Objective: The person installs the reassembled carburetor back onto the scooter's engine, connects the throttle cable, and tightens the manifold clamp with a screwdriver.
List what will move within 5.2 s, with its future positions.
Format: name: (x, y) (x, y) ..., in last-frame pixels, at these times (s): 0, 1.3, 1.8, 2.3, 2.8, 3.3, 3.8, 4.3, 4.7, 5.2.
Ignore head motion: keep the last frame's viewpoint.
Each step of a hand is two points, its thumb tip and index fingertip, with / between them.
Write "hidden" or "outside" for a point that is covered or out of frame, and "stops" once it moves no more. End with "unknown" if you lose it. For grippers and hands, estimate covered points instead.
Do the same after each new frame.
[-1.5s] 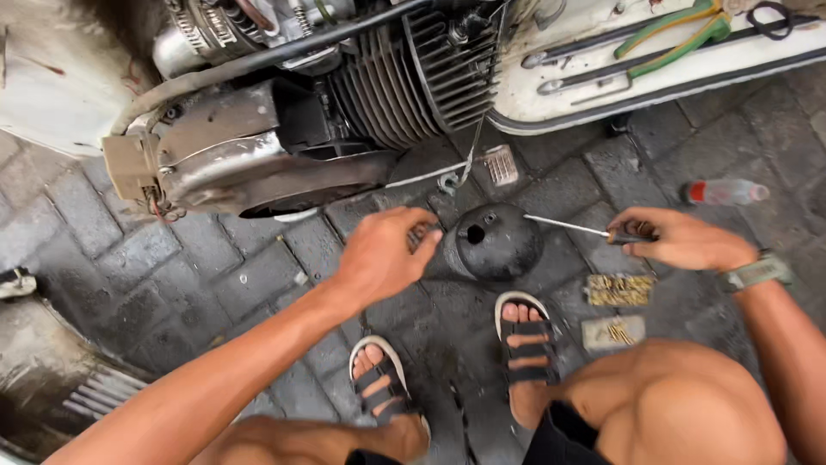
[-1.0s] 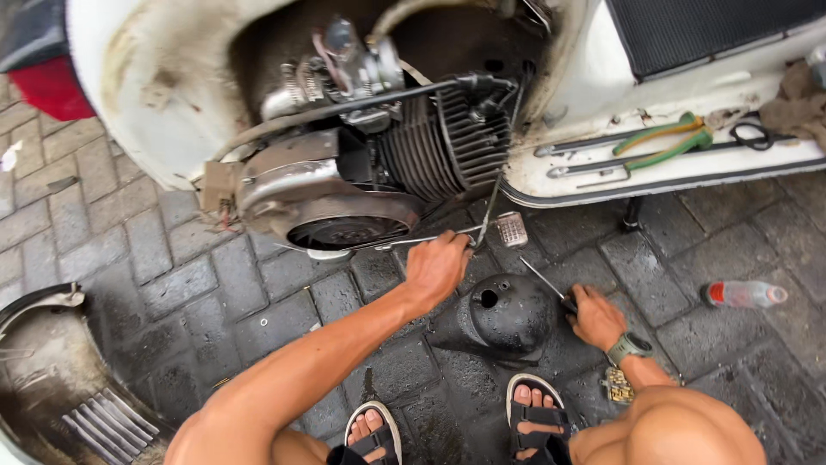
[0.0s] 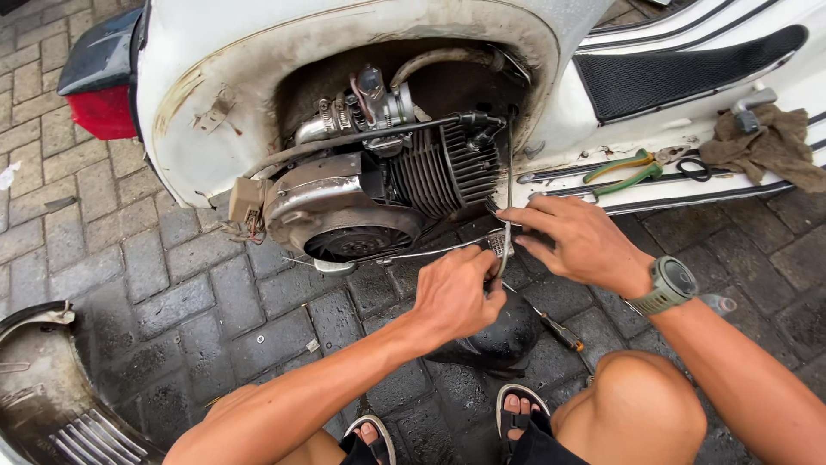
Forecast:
carburetor cap and slide on throttle cable: (497, 269) (462, 210) (493, 185) (676, 144) (724, 107) (719, 107) (712, 115) (705, 121) (688, 126) (508, 133)
small black choke knob: hidden hidden hidden (579, 7) (558, 12) (562, 15) (570, 12) (572, 9) hidden hidden
left hand: (499, 285)/(491, 280) (479, 223)/(465, 189) (512, 197)/(500, 180) (687, 146)/(664, 155) (733, 109)/(710, 122) (727, 107)/(705, 118) (724, 115)/(703, 124) (719, 123)/(693, 132) (708, 131)/(672, 140) (545, 148)/(521, 131)
right hand: (521, 238)/(507, 220) (487, 124)/(487, 124) (613, 33)/(598, 24) outside/(572, 11) (560, 4)/(572, 14) (567, 10)/(579, 4) (592, 2)/(584, 12) (582, 12)/(584, 27) (609, 34)/(618, 3) (541, 153)/(537, 118)

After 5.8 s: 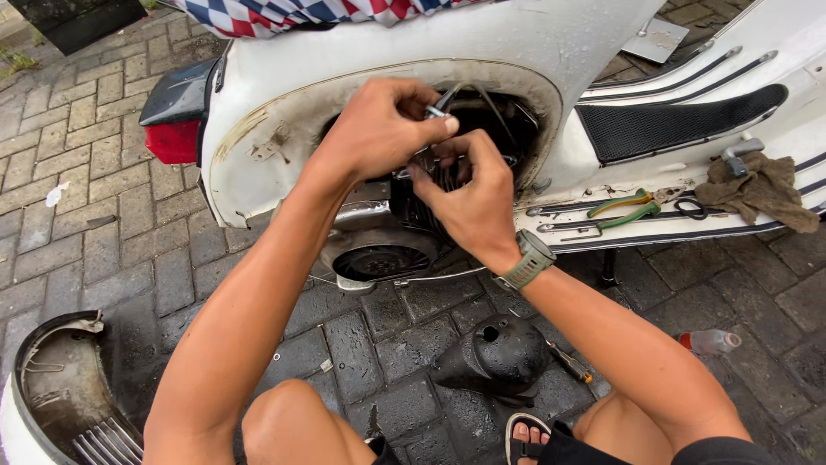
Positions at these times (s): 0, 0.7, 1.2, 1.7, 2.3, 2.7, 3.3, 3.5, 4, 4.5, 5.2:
carburetor cap and slide on throttle cable: (435, 116) (436, 71) (417, 86) (412, 88) (416, 92) (418, 95) (414, 93) (413, 93) (415, 93) (415, 98) (414, 103)
left hand: (452, 126)/(438, 118) (438, 92)/(442, 65) (424, 105)/(424, 75) (415, 109)/(418, 71) (423, 110)/(423, 76) (422, 110)/(418, 84) (417, 109)/(415, 77) (416, 111)/(415, 77) (416, 108)/(406, 84) (419, 111)/(418, 77) (420, 114)/(418, 85)
right hand: (412, 168)/(442, 160) (399, 114)/(420, 116) (397, 122)/(413, 124) (401, 118)/(413, 116) (418, 123)/(431, 131) (422, 123)/(434, 127) (408, 140)/(416, 115) (406, 139)/(412, 114) (412, 129)/(424, 129) (421, 126)/(440, 127) (434, 136)/(425, 119)

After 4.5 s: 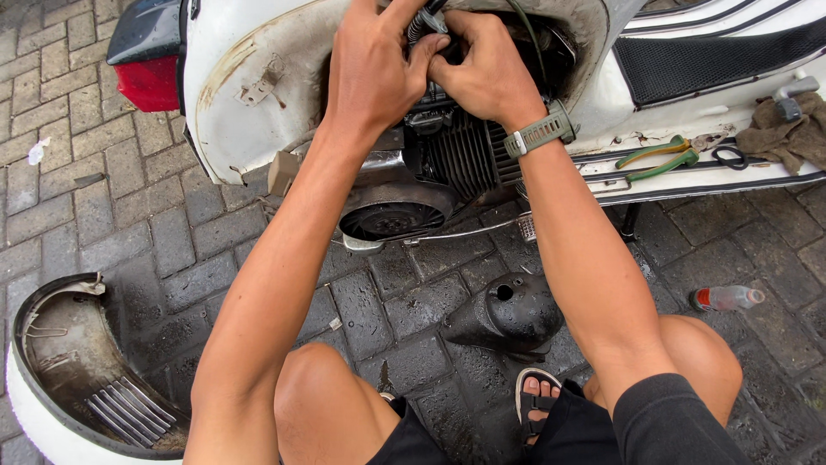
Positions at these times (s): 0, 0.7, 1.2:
carburetor cap and slide on throttle cable: (431, 22) (429, 29) (431, 41)
left hand: (435, 39)/outside (437, 42)/(435, 2) (440, 58)/(426, 15)
right hand: (437, 59)/(460, 60) (452, 72)/(442, 50) (458, 66)/(448, 29)

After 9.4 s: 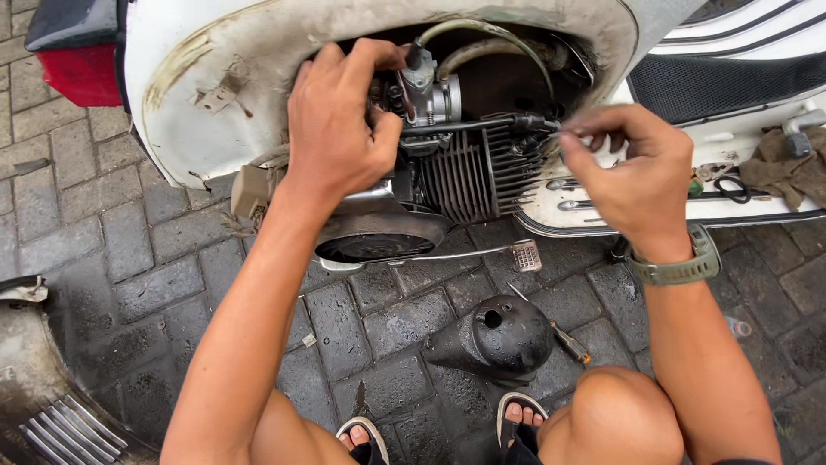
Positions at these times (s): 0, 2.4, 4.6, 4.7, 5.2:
screwdriver with black and orange handle: (558, 332) (550, 317) (381, 32) (387, 31) (395, 35)
carburetor cap and slide on throttle cable: (416, 71) hidden (397, 88) stops
left hand: (378, 116)/(395, 63) (385, 67)/(380, 54) (401, 113)/(390, 78) (400, 110)/(388, 77) (402, 111)/(385, 83)
right hand: (565, 136)/(573, 131) (561, 338)/(571, 326) outside/(379, 14) (420, 14)/(402, 21) (416, 28)/(402, 37)

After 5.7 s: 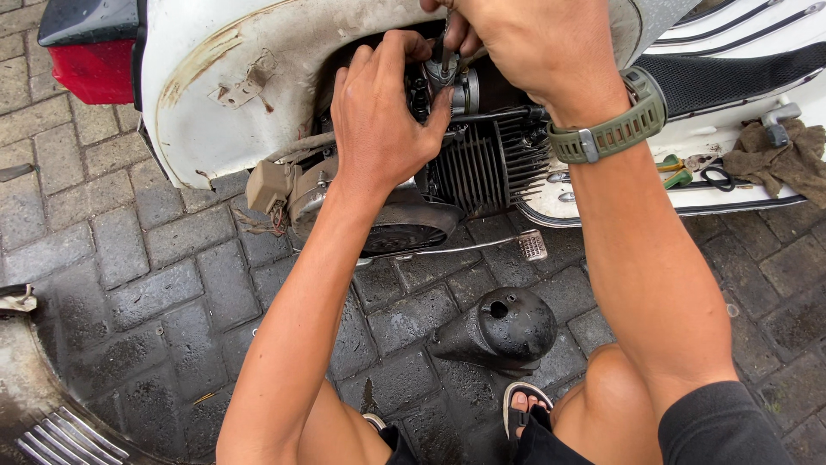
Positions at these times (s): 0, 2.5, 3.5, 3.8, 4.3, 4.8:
screwdriver with black and orange handle: (448, 36) hidden outside outside (784, 112) (706, 118)
small screw: hidden hidden hidden (682, 193) (622, 215) (560, 215)
left hand: (446, 96)/(421, 57) (602, 184)/(610, 167) (577, 176)/(575, 179) (679, 200)/(680, 188) (616, 220)/(608, 188) (553, 220)/(545, 187)

